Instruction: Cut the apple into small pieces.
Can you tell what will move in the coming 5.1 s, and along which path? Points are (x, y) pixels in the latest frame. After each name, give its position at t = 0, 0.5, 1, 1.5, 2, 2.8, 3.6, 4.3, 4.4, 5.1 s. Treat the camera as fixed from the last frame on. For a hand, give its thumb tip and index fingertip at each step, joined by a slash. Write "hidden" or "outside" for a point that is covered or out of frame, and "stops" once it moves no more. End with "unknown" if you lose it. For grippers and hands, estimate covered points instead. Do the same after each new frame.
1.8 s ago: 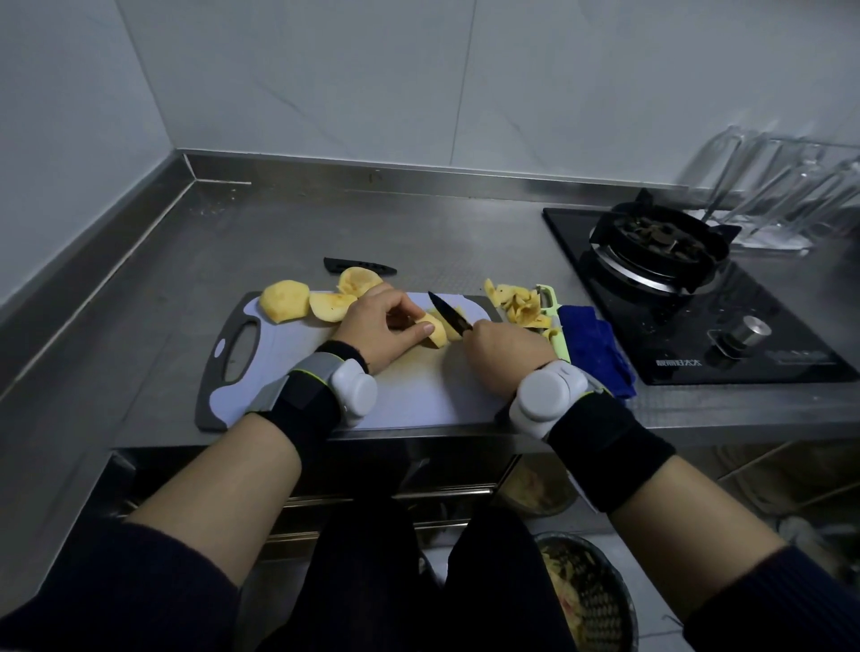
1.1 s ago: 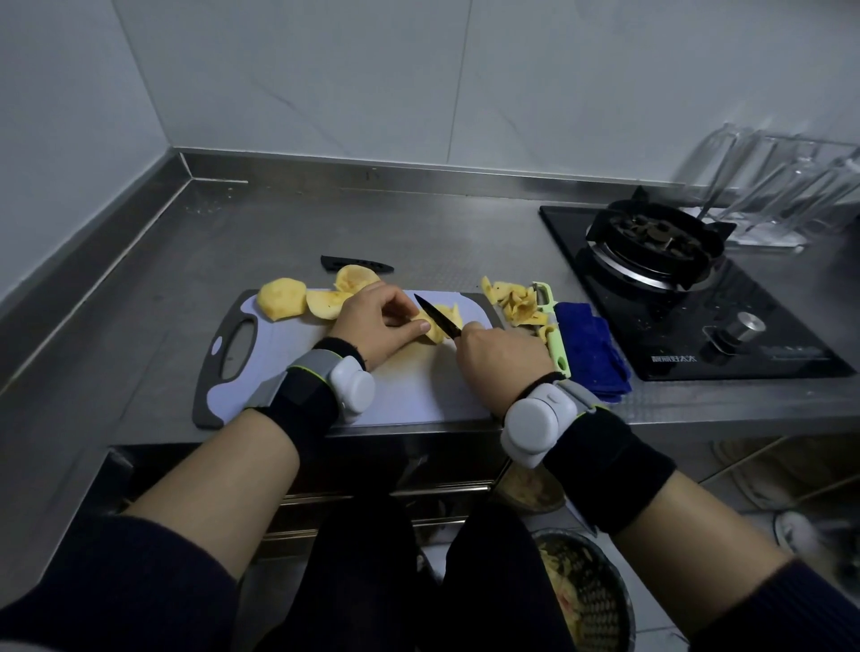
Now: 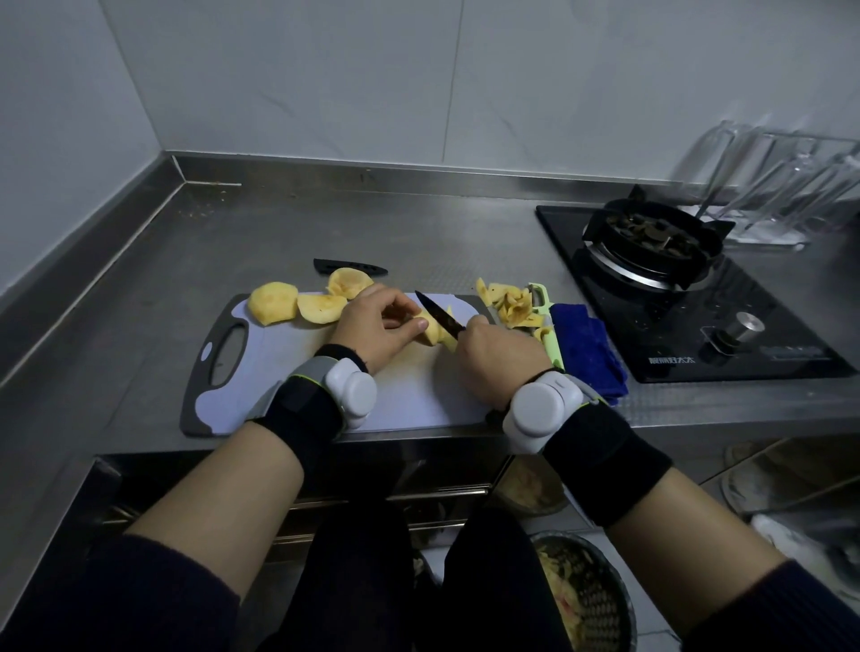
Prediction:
black paring knife: (441, 316) (440, 317) (443, 334) (448, 310) (441, 317) (447, 308) (443, 316) (444, 336) (444, 336) (427, 308)
peeled apple quarter: (433, 328) (434, 329) (430, 326) (438, 324) (439, 325) (436, 322) (441, 323) (443, 318) (442, 319) (453, 311)
left hand: (423, 324)/(416, 315) (425, 323)/(410, 316) (423, 322)/(412, 315) (423, 316)/(416, 313) (423, 316)/(419, 312) (422, 318)/(416, 315) (425, 321)/(421, 311) (426, 324)/(421, 317) (428, 326)/(422, 320) (365, 284)/(343, 275)
right hand: (469, 339)/(477, 345) (472, 341)/(475, 341) (466, 349)/(468, 353) (483, 343)/(483, 339) (480, 343)/(479, 345) (482, 337)/(483, 340) (472, 343)/(480, 348) (471, 345)/(473, 350) (468, 345)/(470, 351) (455, 327)/(462, 338)

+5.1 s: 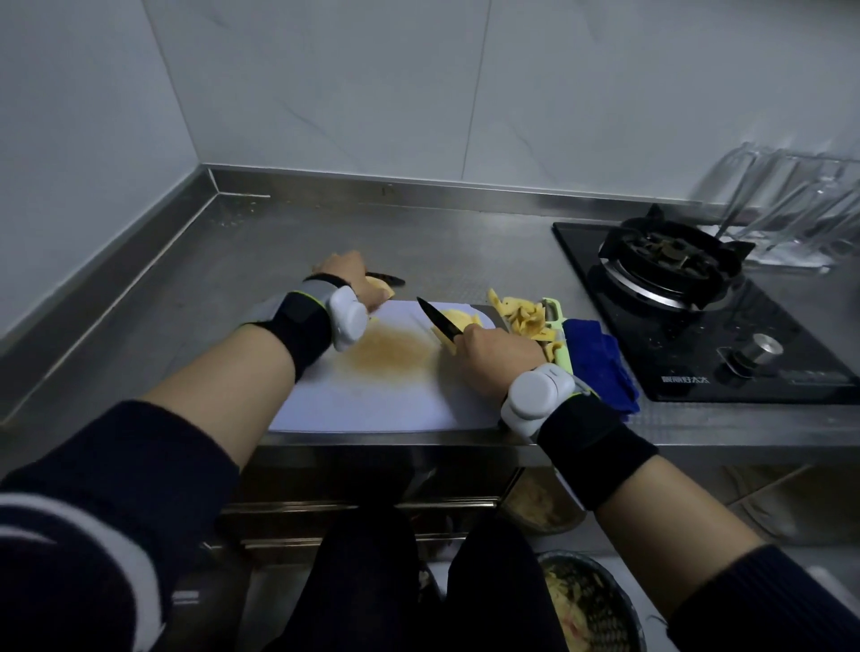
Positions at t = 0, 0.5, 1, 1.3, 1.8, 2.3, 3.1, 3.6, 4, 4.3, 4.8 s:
black paring knife: (441, 321) (449, 336) (455, 332) (451, 326) (455, 333) (454, 326) (454, 344) (453, 326) (449, 333) (446, 333) (451, 341)
peeled apple quarter: (379, 288) (391, 281) (438, 351) (440, 347) stops
left hand: (382, 296)/(362, 287) (393, 301)/(388, 268) (435, 335)/(410, 334) (434, 352)/(429, 339) (432, 346)/(424, 334) (432, 346)/(420, 330) stops
right hand: (467, 340)/(475, 351) (477, 350)/(485, 360) (484, 350)/(490, 359) (481, 339)/(488, 344) (485, 349)/(493, 357) (490, 352)/(490, 359) (478, 365)/(482, 367) (485, 353)/(487, 359) (481, 355)/(487, 365) (481, 359)/(484, 366) (480, 366)/(483, 363)

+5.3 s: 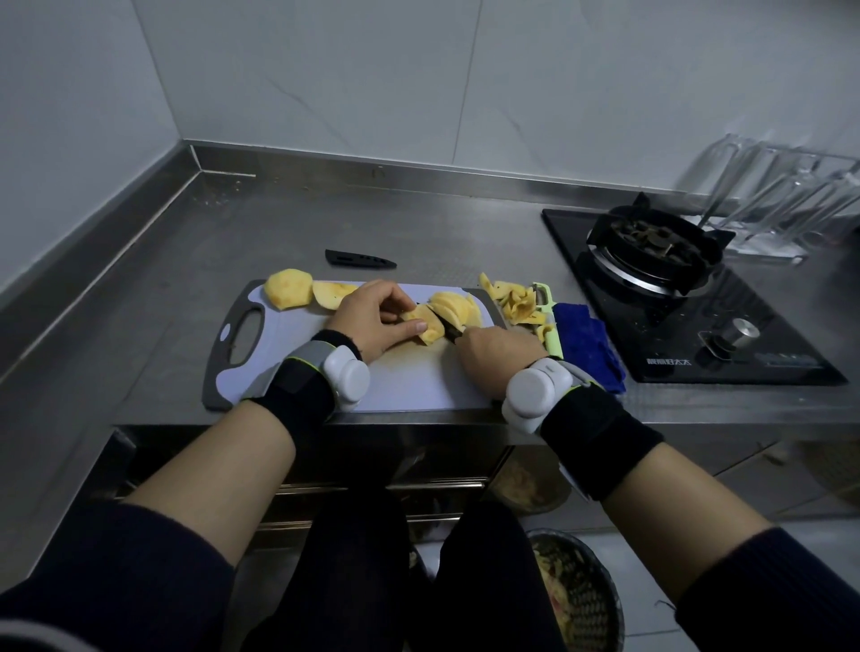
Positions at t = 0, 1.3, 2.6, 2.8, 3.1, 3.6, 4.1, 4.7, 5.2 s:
black paring knife: (447, 327) (445, 330) (438, 316) (434, 318) (445, 334) (444, 313) (438, 316) (442, 332) (440, 309)
right hand: (475, 350)/(475, 360) (471, 347)/(472, 346) (475, 341)/(475, 345) (466, 342)/(467, 345) (470, 350)/(472, 356) (477, 342)/(479, 350) (474, 337)/(478, 345) (464, 351)/(464, 359) (472, 336)/(474, 341)

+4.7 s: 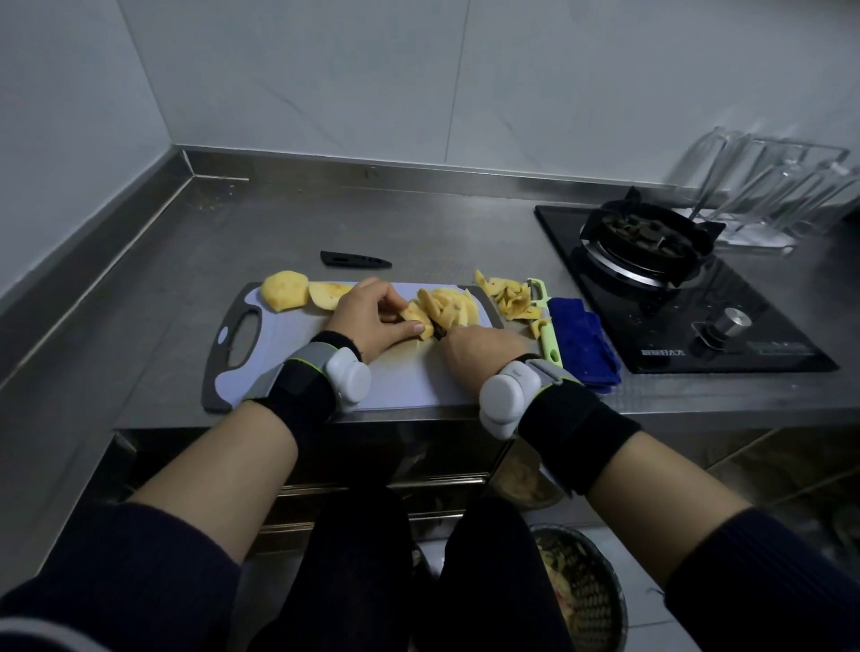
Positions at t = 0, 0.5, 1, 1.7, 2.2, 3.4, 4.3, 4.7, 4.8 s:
black paring knife: (438, 329) (435, 307) (430, 312) (435, 310) (429, 313) (434, 307) (428, 315) (432, 305) (427, 306)
left hand: (423, 328)/(403, 312) (413, 318)/(402, 312) stops
right hand: (461, 347)/(461, 356) (468, 332)/(470, 337) (465, 336)/(467, 337) (464, 334)/(466, 343) (462, 330)/(467, 335) (464, 331)/(469, 335) (463, 336)/(465, 335) (464, 328)/(469, 336) (459, 327)/(464, 333)

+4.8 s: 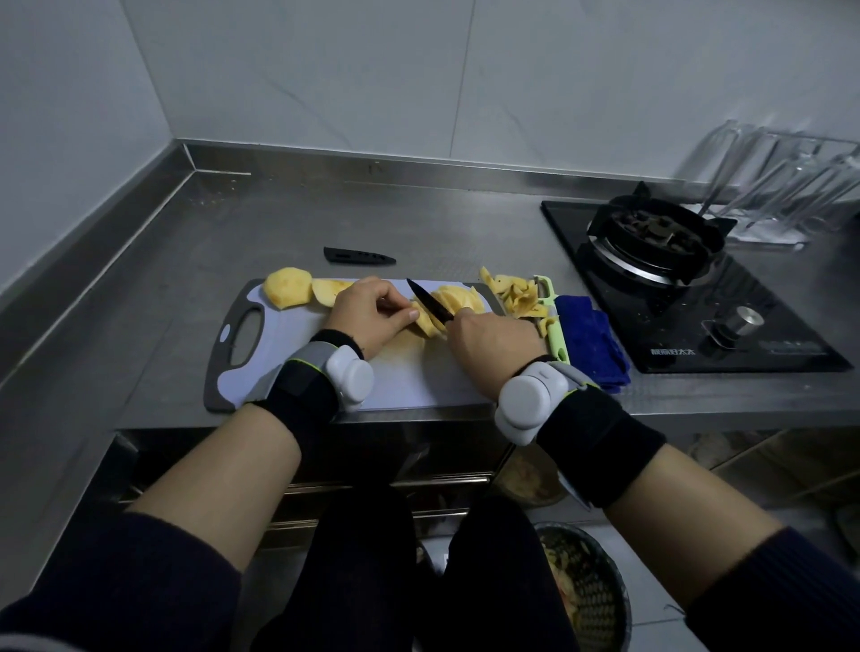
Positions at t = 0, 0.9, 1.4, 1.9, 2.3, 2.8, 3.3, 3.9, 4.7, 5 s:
black paring knife: (433, 304) (435, 324) (434, 304) (434, 315) (436, 325) (437, 309) (435, 313) (433, 323) (440, 306) (441, 311)
right hand: (465, 325)/(470, 332) (462, 346)/(463, 354) (467, 328)/(471, 336) (472, 334)/(473, 336) (465, 344)/(462, 357) (471, 330)/(474, 339) (475, 335)/(476, 342) (457, 341)/(457, 355) (475, 323)/(482, 335) (475, 328)/(482, 341)

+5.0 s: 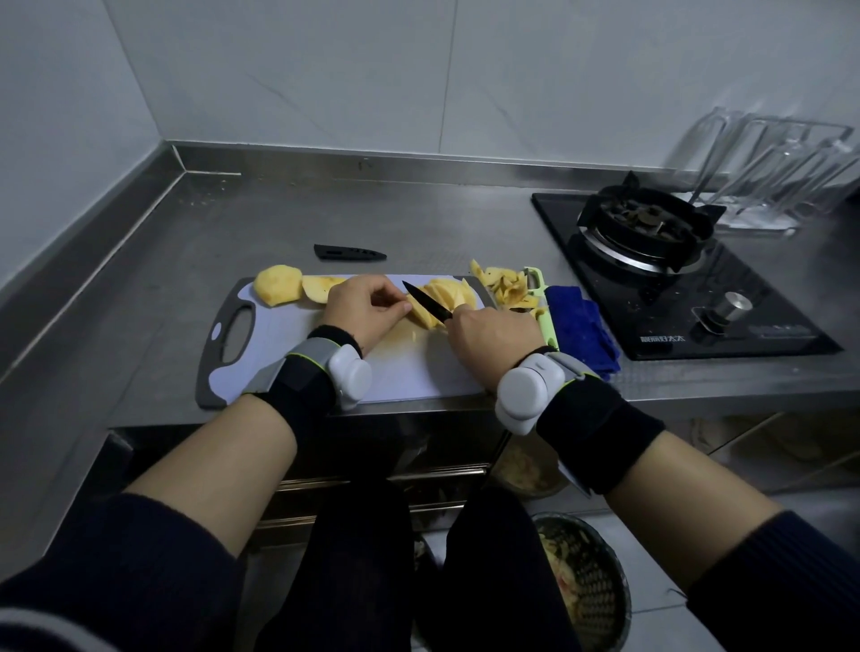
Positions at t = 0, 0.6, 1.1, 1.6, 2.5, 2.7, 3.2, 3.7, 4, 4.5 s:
black paring knife: (430, 304) (428, 307) (426, 307) (434, 287) (411, 304) (414, 299) (413, 299) (409, 296) (407, 299) (381, 315)
peeled apple quarter: (318, 288) (318, 288) (318, 288) (331, 302) (354, 326) stops
left hand: (408, 307)/(404, 305) (409, 307)/(405, 306) (406, 308)/(403, 306) (371, 278)/(369, 268) (357, 300)/(367, 306) (373, 298)/(375, 304) (378, 298)/(379, 301) (367, 292)/(373, 295) (369, 305)/(362, 295) (360, 338)/(347, 290)
right hand: (464, 319)/(472, 332) (469, 327)/(469, 322) (455, 322)/(454, 337) (452, 303)/(467, 323) (433, 320)/(446, 340) (436, 312)/(450, 327) (432, 310)/(450, 322) (429, 310)/(448, 322) (425, 313)/(443, 328) (403, 320)/(426, 349)

